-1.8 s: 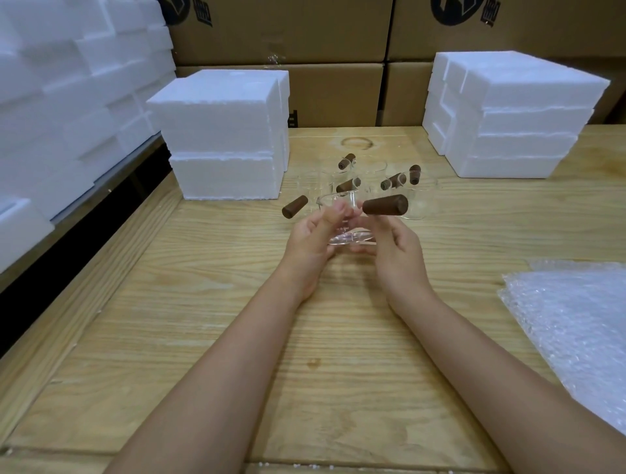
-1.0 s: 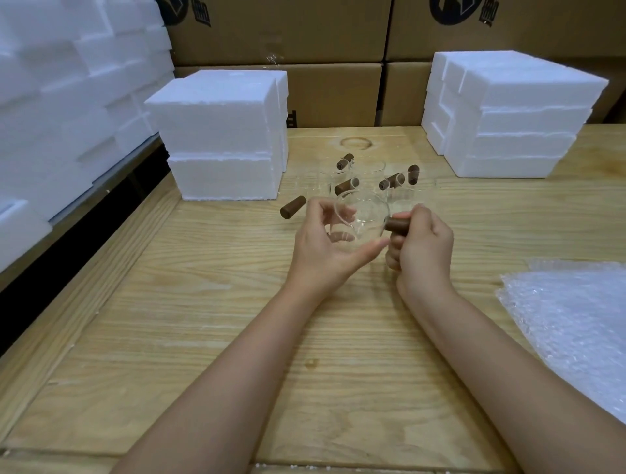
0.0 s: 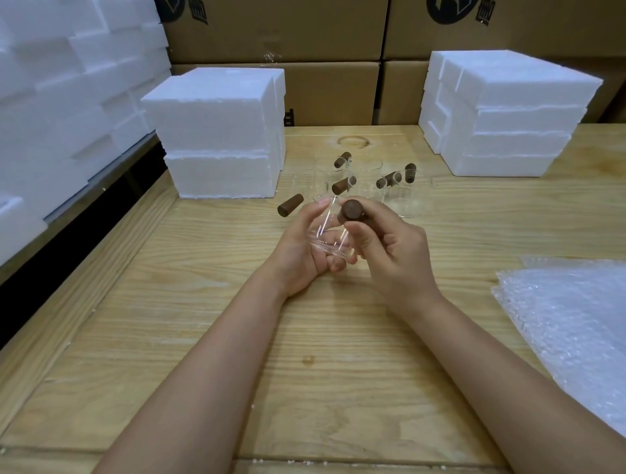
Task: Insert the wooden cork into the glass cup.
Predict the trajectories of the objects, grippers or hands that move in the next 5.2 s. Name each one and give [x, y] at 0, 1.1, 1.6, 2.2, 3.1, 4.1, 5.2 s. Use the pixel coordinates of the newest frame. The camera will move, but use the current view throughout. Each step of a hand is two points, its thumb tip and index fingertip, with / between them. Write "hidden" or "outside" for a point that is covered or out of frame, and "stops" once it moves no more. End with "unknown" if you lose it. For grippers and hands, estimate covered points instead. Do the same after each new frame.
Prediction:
glass cup with wooden handle: [336, 227] [327, 224] [340, 222] [352, 217] [363, 222] stops
left hand: [333, 200]/[360, 219] [338, 204]/[352, 203] [335, 204]/[356, 213] [331, 182]/[348, 204] [385, 252]/[358, 194] [381, 257]/[360, 198] [379, 248]/[350, 202]
right hand: [345, 212]/[341, 199] [345, 226]/[335, 191] [345, 220]/[349, 197] [367, 206]/[368, 195] [400, 209]/[394, 218] [407, 204]/[405, 220] [399, 200]/[399, 211]

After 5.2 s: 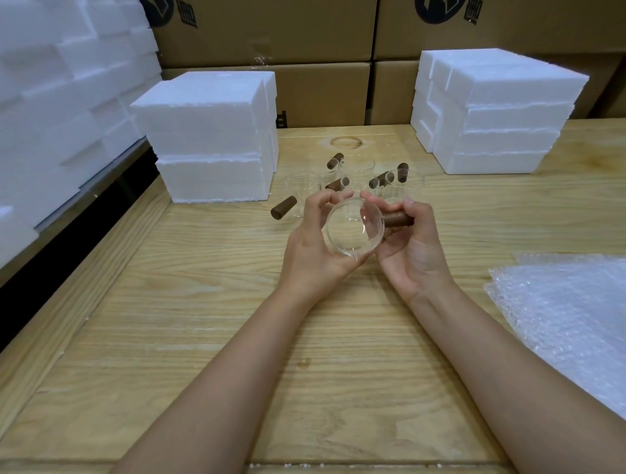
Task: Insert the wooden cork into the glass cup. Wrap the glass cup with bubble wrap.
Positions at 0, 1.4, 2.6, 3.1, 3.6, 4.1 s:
glass cup with wooden handle: [358, 225] hidden [349, 239] stops
bubble wrap pouch: [572, 323] hidden [399, 213] [404, 209] [300, 196] [296, 222]

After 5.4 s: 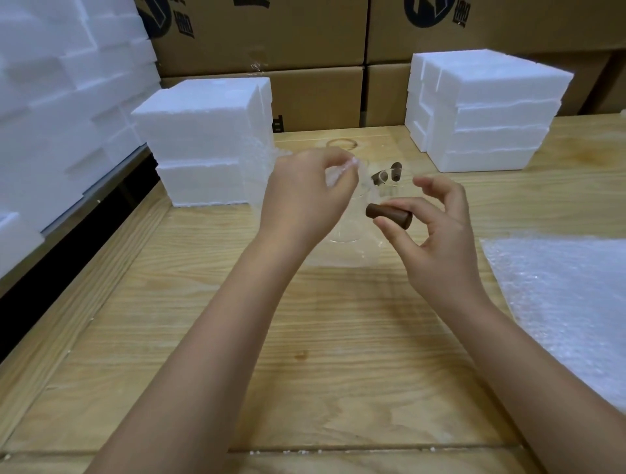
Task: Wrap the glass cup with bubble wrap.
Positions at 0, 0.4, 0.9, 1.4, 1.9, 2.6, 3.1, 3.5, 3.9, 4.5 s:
glass cup with wooden handle: [350, 213] [361, 206] [358, 199] [368, 198] [359, 212] [356, 212] [338, 210] [351, 212] [365, 217] [370, 232]
bubble wrap pouch: [328, 205] [340, 213] [354, 220] [382, 210] [387, 216] [391, 215] [380, 185] [392, 180] [403, 178] [390, 190]
left hand: [350, 156]/[357, 157] [356, 147]/[369, 125] [314, 199]/[316, 171] [366, 193]/[308, 165] [388, 197]/[313, 189] [378, 193]/[353, 184] [337, 192]/[338, 183] [347, 211]/[349, 194] [363, 227]/[356, 205] [347, 212]/[354, 212]
right hand: [376, 220]/[380, 208] [387, 211]/[387, 201] [399, 202]/[397, 193] [390, 202]/[395, 199] [382, 218]/[374, 223] [376, 226]/[373, 226] [472, 178]/[465, 167] [427, 193]/[419, 194] [405, 202]/[397, 191] [416, 190]/[407, 195]

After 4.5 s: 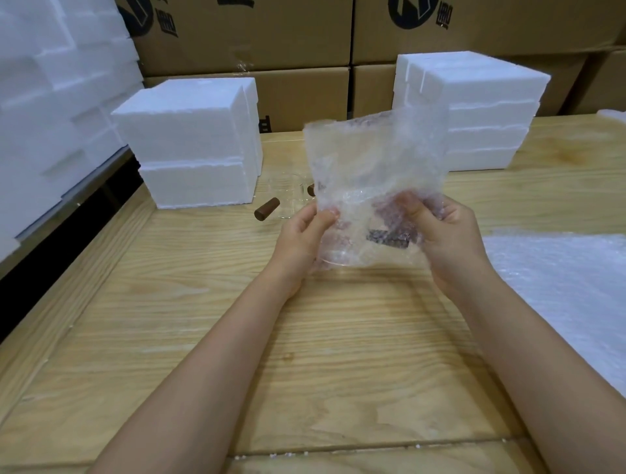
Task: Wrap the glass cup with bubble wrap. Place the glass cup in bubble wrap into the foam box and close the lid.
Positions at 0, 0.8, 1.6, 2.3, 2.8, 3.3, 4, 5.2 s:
glass cup with wooden handle: [354, 233] [365, 250] [366, 246] [362, 244] [369, 235] [378, 232] [349, 227] hidden
bubble wrap pouch: [375, 191] [380, 226] [369, 239] [365, 244] [371, 232] [379, 230] [351, 226] hidden
left hand: [333, 212]/[340, 213] [364, 240]/[376, 217] [369, 240]/[372, 202] [348, 232]/[362, 194] [366, 240]/[367, 199] [387, 262]/[373, 187] [368, 247]/[328, 224] unknown
right hand: [399, 190]/[390, 195] [372, 233]/[368, 241] [352, 242]/[353, 214] [360, 230]/[352, 210] [374, 230]/[367, 194] [392, 234]/[382, 195] [373, 227]/[373, 213] unknown

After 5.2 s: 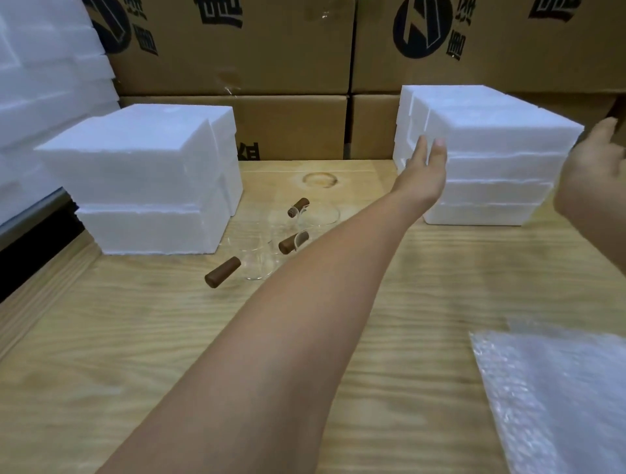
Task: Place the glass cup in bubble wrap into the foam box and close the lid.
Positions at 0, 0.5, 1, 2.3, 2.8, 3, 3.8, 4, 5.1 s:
glass cup with wooden handle: hidden hidden [283, 335] [283, 335] [283, 335] [283, 335] [290, 278] [279, 275] [280, 290]
bubble wrap pouch: hidden hidden [285, 332] [285, 332] [285, 332] [285, 332] [295, 276] [284, 273] [285, 288]
white foam box base: [507, 132] hidden hidden [228, 402] [321, 421] stops
white foam box lid: [501, 166] hidden hidden [34, 405] stops

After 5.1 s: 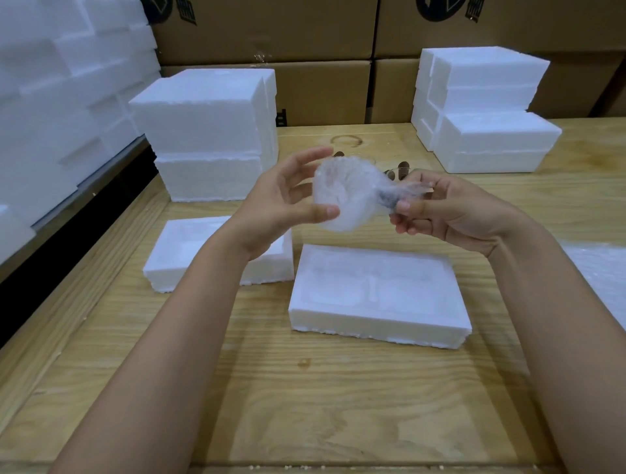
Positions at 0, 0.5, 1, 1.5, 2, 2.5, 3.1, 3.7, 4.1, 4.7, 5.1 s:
glass cup with wooden handle: [354, 194] [356, 202] [356, 242] [354, 238] [352, 222] [350, 234] stops
bubble wrap pouch: [358, 193] [360, 201] [360, 240] [357, 237] [355, 220] [353, 232] stops
white foam box base: [379, 295] [379, 295] [379, 295] [384, 281] [379, 255] stops
white foam box lid: [210, 251] [210, 251] [210, 251] [210, 251] [210, 251] [210, 251] [210, 251] [210, 251] [221, 248] [255, 131] [388, 168]
left hand: [341, 215]/[335, 153] [344, 239]/[353, 180] [343, 272]/[358, 236] [341, 269]/[349, 234] [337, 245]/[344, 206] [340, 252]/[330, 228] [352, 237]/[350, 197] [303, 171]/[289, 138] [183, 232]/[163, 221] [166, 95]/[142, 78] [294, 150]/[293, 159]
right hand: [400, 211]/[396, 197] [402, 220]/[402, 201] [403, 259]/[401, 247] [389, 248]/[394, 245] [379, 225]/[382, 227] [379, 231]/[379, 243] [366, 233]/[359, 204] [371, 229]/[364, 200] [385, 181]/[376, 182] [408, 121]/[372, 135] [477, 133]/[447, 152]

